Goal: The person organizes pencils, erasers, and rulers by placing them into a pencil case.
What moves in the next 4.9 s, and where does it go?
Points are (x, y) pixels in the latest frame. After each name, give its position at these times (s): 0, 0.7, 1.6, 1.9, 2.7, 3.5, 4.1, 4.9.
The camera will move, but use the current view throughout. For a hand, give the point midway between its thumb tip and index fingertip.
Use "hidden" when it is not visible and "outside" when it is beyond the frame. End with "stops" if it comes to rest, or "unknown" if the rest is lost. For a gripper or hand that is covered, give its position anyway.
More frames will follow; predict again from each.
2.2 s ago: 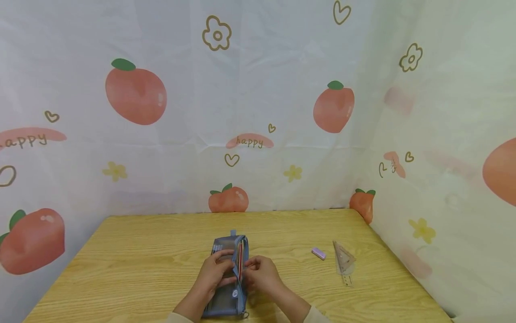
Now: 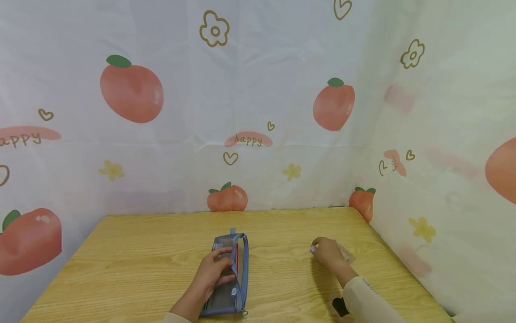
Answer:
purple eraser: (314, 249) (303, 257) (271, 262) (262, 264) (246, 269) (242, 270) stops
right hand: (311, 249) (302, 256) (270, 262) (261, 263) (246, 268) (253, 263) (334, 249) (345, 259)

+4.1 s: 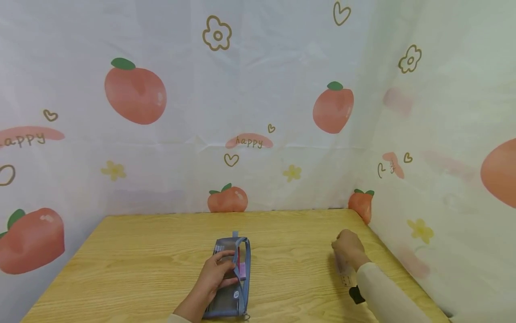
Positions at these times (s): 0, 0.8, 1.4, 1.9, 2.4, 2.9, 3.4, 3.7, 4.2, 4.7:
clear brownish triangle ruler: (342, 259) (341, 257) (335, 257) (312, 256) (292, 258) (271, 267) (258, 270) (253, 270) (244, 270) (241, 270)
right hand: (333, 250) (344, 259) (338, 253) (317, 251) (298, 252) (276, 258) (263, 263) (257, 265) (247, 267) (245, 270)

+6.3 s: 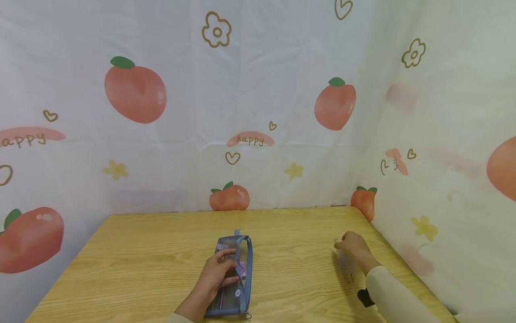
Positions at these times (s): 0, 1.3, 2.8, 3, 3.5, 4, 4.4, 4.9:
clear plastic protractor: (345, 261) (344, 261) (315, 264) (305, 264) (278, 268) (260, 270) (256, 270) (251, 270)
right hand: (340, 252) (346, 258) (316, 255) (307, 254) (282, 260) (265, 262) (260, 262) (255, 266)

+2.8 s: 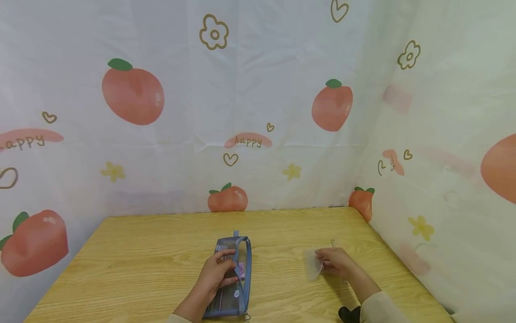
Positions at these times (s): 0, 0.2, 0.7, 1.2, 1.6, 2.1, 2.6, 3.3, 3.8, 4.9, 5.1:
clear plastic protractor: (313, 265) (303, 265) (276, 269) (258, 271) (254, 271) (249, 271) (245, 270) (242, 269) hidden hidden hidden
clear straight ruler: (333, 244) (333, 244) (333, 244) (333, 244) (333, 244) (333, 244) (333, 244) (333, 244) hidden (336, 261) (336, 262)
right hand: (314, 256) (305, 255) (280, 261) (263, 262) (259, 263) (253, 267) (249, 267) (252, 265) (323, 249) (336, 260) (336, 260)

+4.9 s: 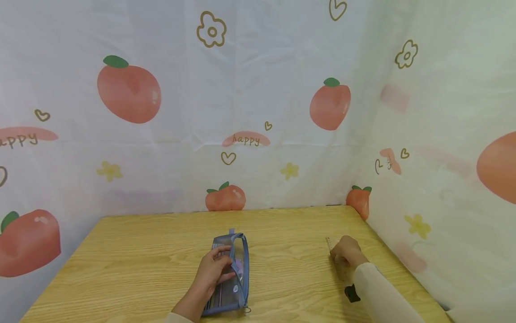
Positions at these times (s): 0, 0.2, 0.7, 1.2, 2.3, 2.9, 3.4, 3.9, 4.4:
clear straight ruler: (335, 260) (335, 261) (327, 260) (312, 262) (281, 266) (260, 274) (252, 275) (246, 272) (242, 270)
right hand: (334, 259) (334, 258) (326, 261) (312, 259) (282, 258) (261, 263) (251, 264) (248, 262) (244, 264)

